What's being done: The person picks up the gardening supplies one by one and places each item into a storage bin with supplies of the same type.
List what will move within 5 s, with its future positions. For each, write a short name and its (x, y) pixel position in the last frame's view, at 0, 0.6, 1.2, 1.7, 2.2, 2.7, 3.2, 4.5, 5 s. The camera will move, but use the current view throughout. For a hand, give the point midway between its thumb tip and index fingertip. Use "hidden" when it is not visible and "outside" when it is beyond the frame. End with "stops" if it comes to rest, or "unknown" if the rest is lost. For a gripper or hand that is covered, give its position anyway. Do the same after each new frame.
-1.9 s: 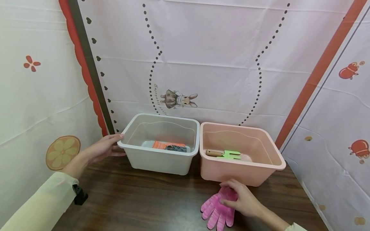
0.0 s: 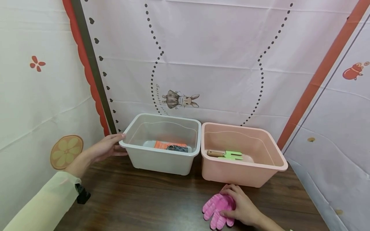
pink gardening glove: (220, 209) (220, 206) (221, 204) (222, 204) (221, 204) (216, 203) (210, 200) (195, 195) (192, 193)
right hand: (217, 205) (218, 203) (220, 201) (220, 200) (217, 197) (213, 197) (209, 194) (192, 188) (190, 184)

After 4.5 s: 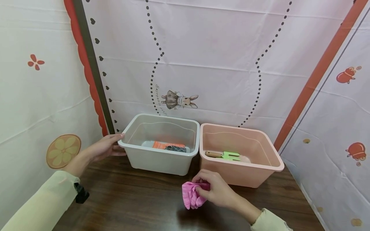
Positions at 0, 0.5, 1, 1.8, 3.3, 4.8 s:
pink gardening glove: (194, 194) (191, 192) (186, 186) (183, 180) (177, 168) (178, 144)
right hand: (191, 187) (188, 184) (184, 178) (181, 171) (176, 159) (179, 137)

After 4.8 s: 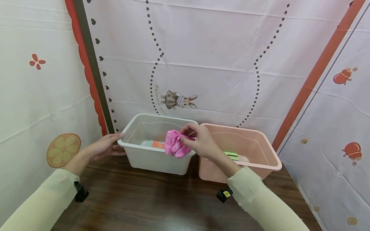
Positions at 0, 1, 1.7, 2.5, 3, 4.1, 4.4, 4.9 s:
pink gardening glove: (177, 143) (177, 137) (174, 134) (174, 135) (174, 139) (175, 141) (182, 149) (182, 149)
right hand: (178, 137) (178, 131) (176, 129) (176, 132) (176, 134) (175, 137) stops

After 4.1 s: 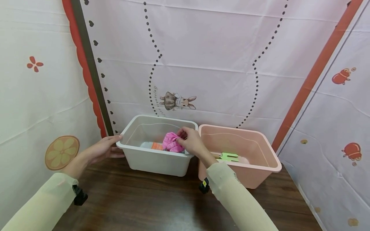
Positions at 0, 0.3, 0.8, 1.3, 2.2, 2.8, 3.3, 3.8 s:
pink gardening glove: (173, 143) (180, 151) stops
left hand: (121, 136) (121, 137) (121, 137) (121, 137) (121, 137) (121, 135) (120, 128) (147, 121)
right hand: (174, 138) (174, 139) (174, 139) (174, 139) (172, 139) (172, 136) (179, 132) (194, 140)

